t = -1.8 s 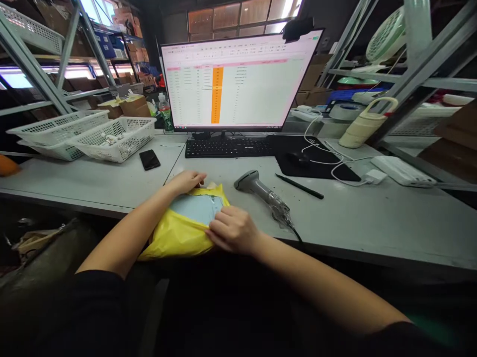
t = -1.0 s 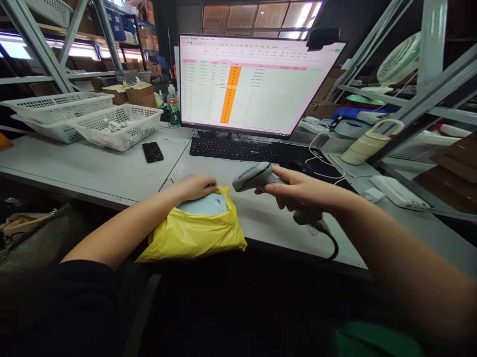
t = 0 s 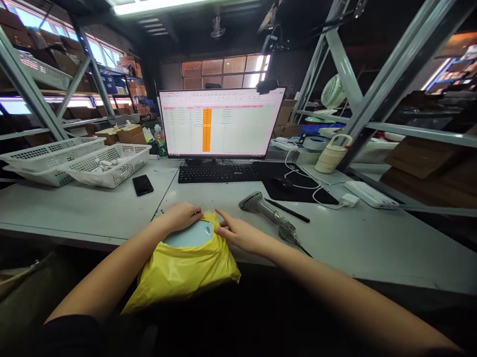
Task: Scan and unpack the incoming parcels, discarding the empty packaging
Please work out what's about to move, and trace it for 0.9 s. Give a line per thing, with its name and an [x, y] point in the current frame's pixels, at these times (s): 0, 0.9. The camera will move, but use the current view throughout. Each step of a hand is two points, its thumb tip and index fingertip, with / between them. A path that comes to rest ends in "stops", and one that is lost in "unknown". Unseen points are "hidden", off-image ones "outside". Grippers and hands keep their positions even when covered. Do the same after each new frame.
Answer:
yellow plastic mailer bag: [186, 271] [220, 248]
light blue wrapped packet: [190, 235] [213, 215]
left hand: [202, 214]/[196, 221] [214, 229]/[213, 202]
right hand: [215, 226]/[212, 211] [237, 183]/[232, 192]

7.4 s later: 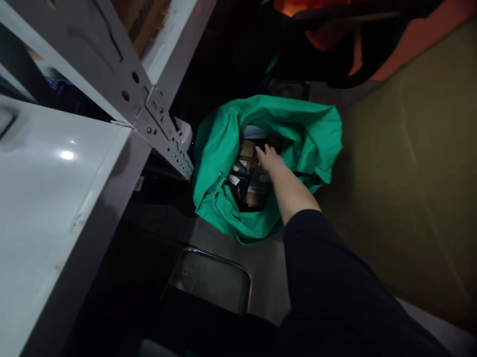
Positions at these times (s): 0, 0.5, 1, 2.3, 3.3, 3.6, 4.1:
brown cardboard shipping box: [257, 183] [257, 187] [270, 196] hidden hidden hidden hidden
right hand: [255, 160]/[257, 149] [255, 185]/[256, 171] unknown

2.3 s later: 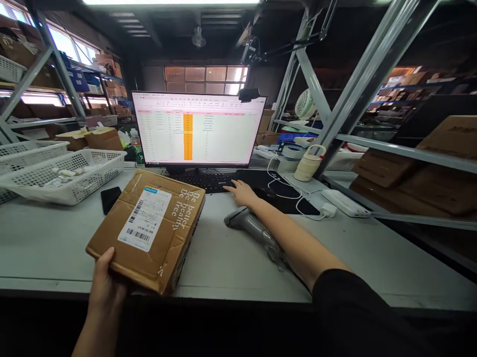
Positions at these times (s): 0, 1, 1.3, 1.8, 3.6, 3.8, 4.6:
gray barcode scanner: [253, 230] [251, 225] [230, 219] [201, 271] [223, 236] stops
brown cardboard shipping box: [149, 230] [152, 223] [148, 223] [147, 223] [116, 238] [117, 236] [138, 243]
slim black utility knife: [282, 228] [282, 228] [282, 228] [282, 228] [282, 228] [282, 228] [261, 217]
left hand: [116, 244]/[119, 233] [104, 255]/[97, 246] [113, 267]/[84, 260] [118, 274]/[76, 269] [94, 261]/[56, 230] [94, 263]/[53, 234] [61, 244]/[62, 214]
right hand: [237, 196]/[225, 187] [246, 235]/[245, 217] [229, 248]/[224, 217] [200, 328]/[195, 253] [232, 190]/[228, 186] [226, 187]/[224, 182] [266, 224]/[259, 217]

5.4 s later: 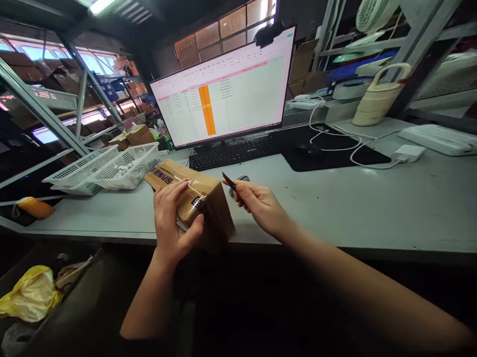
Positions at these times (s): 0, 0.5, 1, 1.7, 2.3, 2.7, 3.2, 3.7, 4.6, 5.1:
brown cardboard shipping box: [195, 201] [193, 204] [190, 203] [189, 206] [190, 205] [190, 204] [192, 207] [194, 204] [189, 209] [183, 210]
slim black utility knife: [234, 188] [271, 213] [264, 210] [270, 216] [267, 213] [270, 212] [287, 197] [255, 255] [244, 246] [235, 239]
left hand: [203, 215]/[190, 185] [200, 210]/[189, 182] [202, 210]/[193, 182] [198, 212]/[195, 189] [198, 211]/[195, 190] [198, 210]/[197, 192] [196, 210]/[199, 193] [152, 184]/[135, 169] [185, 227]/[166, 202] [181, 218]/[177, 200]
right hand: [235, 184]/[221, 184] [235, 214]/[216, 212] [224, 209]/[212, 206] [236, 208]/[218, 203] [234, 209]/[216, 203] [232, 206]/[218, 201] [242, 184]/[228, 183] [250, 225]/[244, 226] [202, 181]/[205, 183] [215, 221]/[199, 220]

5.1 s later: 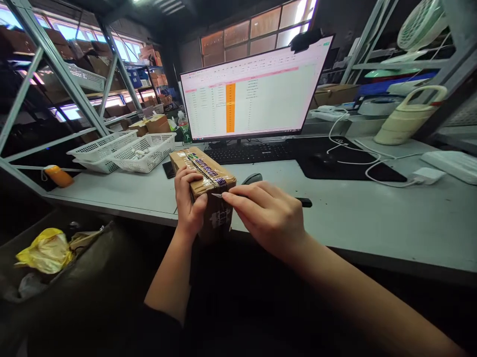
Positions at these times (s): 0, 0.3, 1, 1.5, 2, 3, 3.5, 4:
brown cardboard shipping box: [207, 188] [207, 190] [206, 190] [197, 194] [209, 195] [232, 194] [241, 185] [236, 193]
slim black utility knife: [268, 199] [266, 199] [295, 184] [276, 216] [270, 206] [346, 192] [318, 203] [353, 196]
left hand: [206, 194]/[202, 180] [206, 192]/[202, 180] [204, 193]/[203, 182] [215, 189]/[206, 173] [173, 203]/[163, 172] [218, 231]/[207, 218] [225, 230]/[217, 215] [226, 233]/[215, 222]
right hand: [237, 199]/[223, 196] [230, 195]/[219, 193] [248, 183]/[238, 183] [262, 188]/[257, 188] [266, 182]/[261, 182] [248, 193]/[239, 193] [223, 213]/[220, 212] [250, 195]/[244, 201]

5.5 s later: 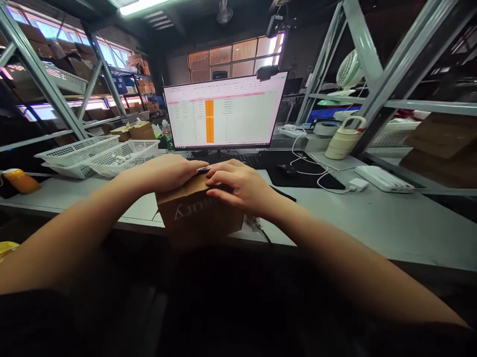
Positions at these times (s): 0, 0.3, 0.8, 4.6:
gray barcode scanner: [253, 222] [253, 222] hidden [227, 184]
brown cardboard shipping box: [200, 208] [202, 204] [195, 202] [57, 189]
flat tan product box: hidden hidden [197, 188] [185, 201]
left hand: [197, 174]/[205, 169] [194, 165]/[205, 162] [188, 158]/[193, 154] [113, 203]/[72, 194]
right hand: [209, 191]/[208, 187] [208, 181]/[208, 181] [211, 190]/[208, 194] [222, 189]/[221, 182]

